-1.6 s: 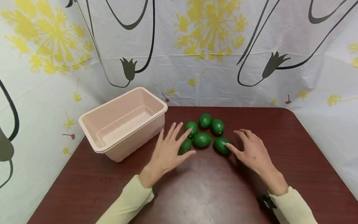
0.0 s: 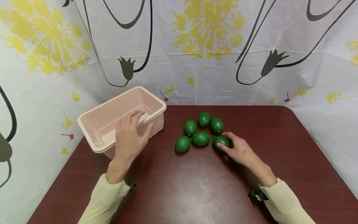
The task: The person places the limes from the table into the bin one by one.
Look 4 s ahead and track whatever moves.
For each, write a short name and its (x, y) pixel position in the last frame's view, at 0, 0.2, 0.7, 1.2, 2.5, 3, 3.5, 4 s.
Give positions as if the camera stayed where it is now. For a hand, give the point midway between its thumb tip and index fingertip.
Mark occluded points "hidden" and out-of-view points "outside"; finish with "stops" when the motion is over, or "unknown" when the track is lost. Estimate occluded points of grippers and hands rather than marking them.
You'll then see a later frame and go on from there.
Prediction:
green lime: (222, 144) (222, 144) (222, 144) (222, 144) (223, 142) (223, 137) (221, 135) (217, 135)
left hand: (151, 118) (148, 119) (138, 120) (124, 123) (111, 131) stops

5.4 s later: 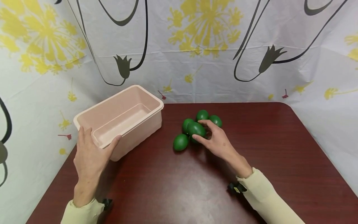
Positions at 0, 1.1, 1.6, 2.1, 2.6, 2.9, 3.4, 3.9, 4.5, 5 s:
green lime: (196, 130) (187, 128) (184, 128) (179, 128) (177, 127) (176, 126) (173, 125) (170, 123) (168, 120) (163, 119)
right hand: (199, 129) (188, 127) (185, 127) (182, 127) (180, 127) (178, 126) (176, 125) (173, 123) (172, 120) (166, 120)

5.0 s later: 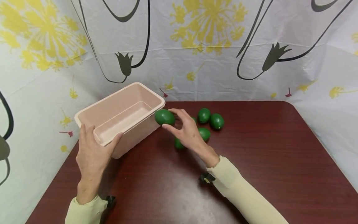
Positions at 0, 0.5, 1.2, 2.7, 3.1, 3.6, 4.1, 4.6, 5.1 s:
green lime: (165, 118) (160, 115) (157, 113) (145, 111) (142, 112) (139, 111) (136, 112) (110, 136) (110, 136)
right hand: (168, 118) (165, 116) (162, 114) (151, 111) (147, 111) (144, 110) (141, 111) (139, 110) (148, 110)

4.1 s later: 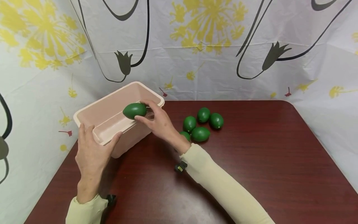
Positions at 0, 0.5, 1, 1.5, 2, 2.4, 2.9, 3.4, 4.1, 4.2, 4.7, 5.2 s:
green lime: (135, 111) (109, 135) stops
right hand: (140, 110) (138, 109) (147, 109) (156, 109) (166, 113) (174, 114) (182, 116) (188, 118) (197, 121) (198, 121) (202, 124) (205, 125)

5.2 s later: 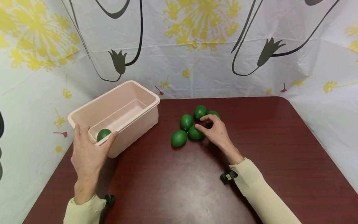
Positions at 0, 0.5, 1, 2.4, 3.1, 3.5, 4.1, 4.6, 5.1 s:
green lime: (196, 133) (196, 133) (197, 132) (197, 126) (191, 122) (188, 120) (181, 119) (177, 119) (173, 118)
right hand: (202, 123) (203, 125) (198, 129) (199, 124) (194, 120) (191, 119) (185, 118) (181, 118) (178, 117)

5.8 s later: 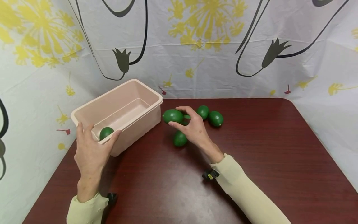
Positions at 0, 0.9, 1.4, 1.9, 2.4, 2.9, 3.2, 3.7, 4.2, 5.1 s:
green lime: (173, 117) (167, 115) (164, 113) (161, 113) (157, 113) (152, 113) (150, 112) (147, 113) (145, 111) (141, 105)
right hand: (176, 116) (170, 115) (166, 113) (163, 112) (159, 113) (154, 113) (151, 112) (149, 113) (146, 110) (144, 102)

